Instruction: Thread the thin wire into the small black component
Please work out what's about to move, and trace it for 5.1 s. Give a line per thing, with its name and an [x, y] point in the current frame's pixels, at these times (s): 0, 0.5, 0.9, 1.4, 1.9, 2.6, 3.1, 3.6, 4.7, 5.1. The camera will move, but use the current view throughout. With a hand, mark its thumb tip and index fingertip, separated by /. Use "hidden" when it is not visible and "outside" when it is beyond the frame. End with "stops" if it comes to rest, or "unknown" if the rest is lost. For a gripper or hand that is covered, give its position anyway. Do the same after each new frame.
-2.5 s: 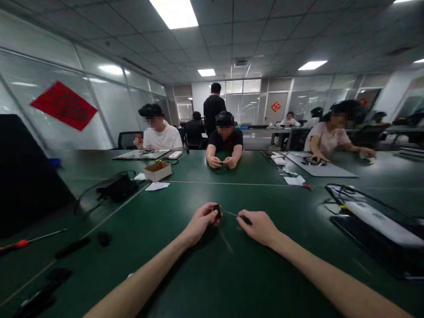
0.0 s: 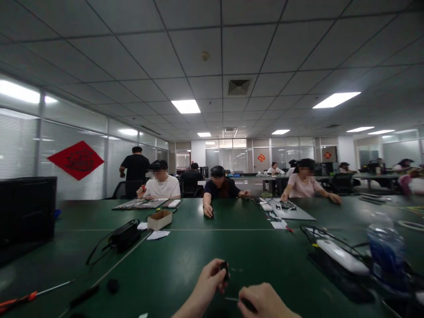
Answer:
small black component with thin wire: [225, 270] [224, 296] stops
small black-handled screwdriver: [244, 302] [247, 315] outside [250, 317] [250, 316] [249, 311] stops
left hand: [227, 268]/[228, 266] [226, 294]/[228, 290] [224, 294]/[227, 289] [226, 298]/[229, 293] [225, 297]/[227, 299] [223, 295]/[228, 290] [223, 293]/[228, 287] [225, 295]/[229, 295] stops
right hand: [244, 305]/[242, 303] outside/[244, 315] outside outside outside [247, 315]/[246, 316] [247, 317]/[245, 317] [247, 317]/[246, 317] stops

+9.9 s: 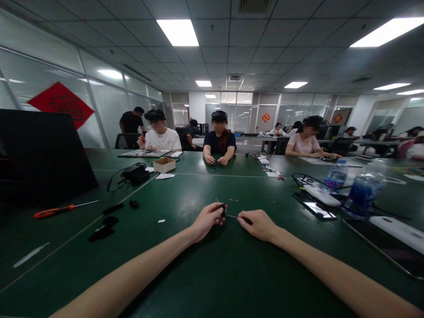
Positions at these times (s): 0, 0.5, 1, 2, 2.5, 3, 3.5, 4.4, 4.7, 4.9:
small black component with thin wire: [223, 210] [222, 210] [223, 211] [231, 221] [225, 211] stops
small black-handled screwdriver: [242, 218] [243, 218] [243, 220] [252, 204] [245, 214] [244, 215] stops
left hand: [223, 208]/[228, 206] [226, 213]/[227, 209] [226, 213]/[228, 211] [234, 224]/[235, 223] [226, 211]/[229, 208] [224, 212]/[228, 207] [225, 216]/[230, 209] [227, 211]/[229, 205] stops
right hand: [241, 220]/[239, 220] [241, 220]/[239, 221] [242, 222]/[240, 222] [249, 205]/[245, 208] [242, 216]/[241, 217] [242, 217]/[241, 218] [243, 218]/[241, 218] [242, 222]/[240, 220] stops

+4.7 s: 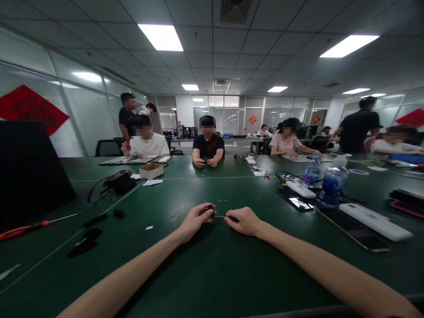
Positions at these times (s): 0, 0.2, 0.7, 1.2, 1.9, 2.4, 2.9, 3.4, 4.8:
small black-handled screwdriver: [229, 217] [230, 216] [229, 218] [229, 220] [229, 218] [230, 218] [234, 208] [228, 218] [229, 218]
left hand: [213, 210]/[216, 207] [212, 210]/[215, 207] [213, 212]/[215, 210] [212, 209]/[215, 209] [210, 210]/[214, 205] [213, 213]/[216, 209] [216, 217]/[218, 217] [210, 211]/[214, 207] [212, 213]/[215, 212]
right hand: [228, 220]/[227, 219] [228, 219]/[227, 219] [228, 221]/[227, 220] [228, 222]/[227, 221] [228, 221]/[227, 220] [228, 220]/[228, 220] [231, 209]/[230, 211] [227, 220]/[226, 221] [228, 221]/[227, 221]

